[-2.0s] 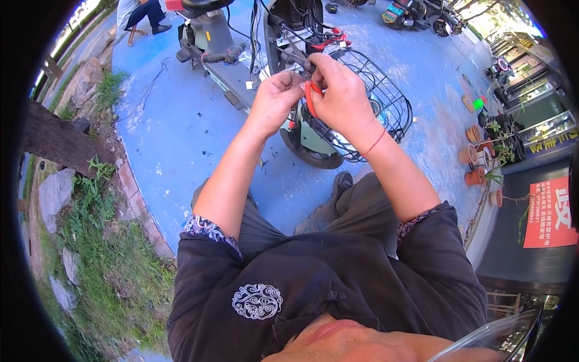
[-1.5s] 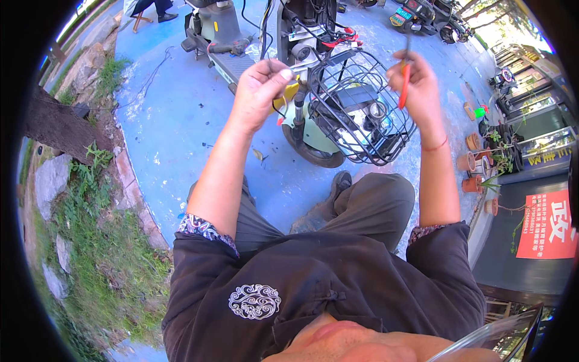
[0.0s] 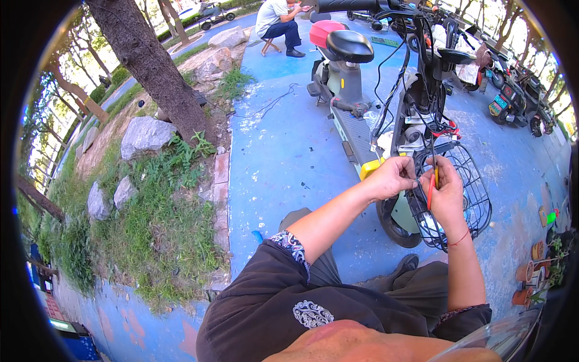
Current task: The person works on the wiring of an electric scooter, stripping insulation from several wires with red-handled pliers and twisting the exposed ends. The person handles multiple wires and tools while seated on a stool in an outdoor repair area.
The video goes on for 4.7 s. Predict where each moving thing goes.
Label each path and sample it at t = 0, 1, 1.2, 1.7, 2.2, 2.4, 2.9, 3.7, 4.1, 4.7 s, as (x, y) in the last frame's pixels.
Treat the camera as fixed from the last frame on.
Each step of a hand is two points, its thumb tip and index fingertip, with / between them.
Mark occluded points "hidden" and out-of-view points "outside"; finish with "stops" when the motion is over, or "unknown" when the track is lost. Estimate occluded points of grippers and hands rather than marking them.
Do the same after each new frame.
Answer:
scissors with red and yellow handles: (434, 174) (433, 180) (436, 177) (449, 171) (441, 183) (430, 189) (427, 193) (428, 199) (445, 181) (427, 180)
thin black wire bundle with red connector: (417, 181) (419, 180) (421, 180) (421, 178) (416, 169) (414, 167) (413, 173) (416, 178) (410, 175) (416, 180)
left hand: (416, 186)/(411, 180) (419, 179)/(419, 189) (420, 184)/(417, 185) (422, 182)/(422, 176) (416, 168)/(420, 172) (414, 170)/(420, 171) (415, 177)/(417, 179) (419, 184)/(413, 182) (413, 172)/(410, 179) (415, 187)/(417, 191)
right hand: (424, 178)/(430, 160) (427, 181)/(430, 163) (426, 180)/(431, 163) (434, 178)/(442, 162) (431, 191)/(440, 175) (422, 201)/(430, 184) (424, 202)/(428, 193) (420, 206)/(420, 198) (433, 185)/(437, 172) (421, 186)/(425, 167)

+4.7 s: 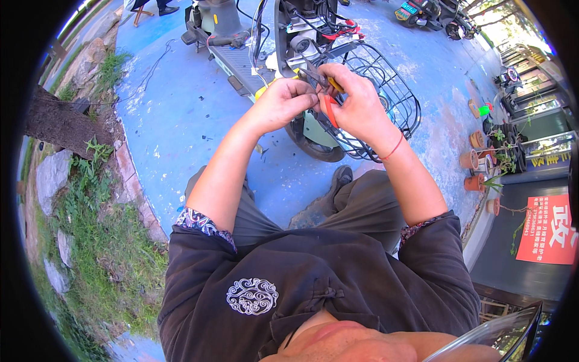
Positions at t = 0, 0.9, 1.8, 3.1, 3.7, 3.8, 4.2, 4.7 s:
scissors with red and yellow handles: (327, 88) (373, 72) (338, 80) (370, 99) (371, 92) (371, 93) hidden hidden
thin black wire bundle with red connector: (314, 92) (311, 99) (319, 93) (307, 86) (303, 85) (304, 86) (310, 94) (316, 97)
left hand: (315, 100)/(321, 103) (311, 97)/(316, 108) (318, 96)/(320, 101) (309, 86)/(313, 90) (305, 85)/(312, 87) (306, 85)/(313, 90) (310, 96)/(316, 105) (317, 108)/(314, 105)
right hand: (322, 97)/(321, 74) (358, 74)/(360, 52) (329, 93)/(330, 66) (353, 103)/(356, 85) (372, 101)/(383, 88) (370, 98)/(378, 81) (324, 95)/(319, 85) (325, 101)/(333, 102)

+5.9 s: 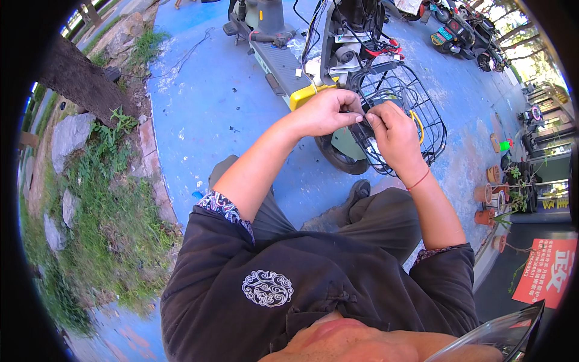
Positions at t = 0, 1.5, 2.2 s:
thin black wire bundle with red connector: (364, 115) (361, 138) (295, 43)
left hand: (360, 120)/(358, 119) (341, 146)/(353, 135) (297, 202)/(308, 194)
right hand: (372, 115)/(375, 116) (383, 145)/(382, 145) (398, 210)/(401, 210)

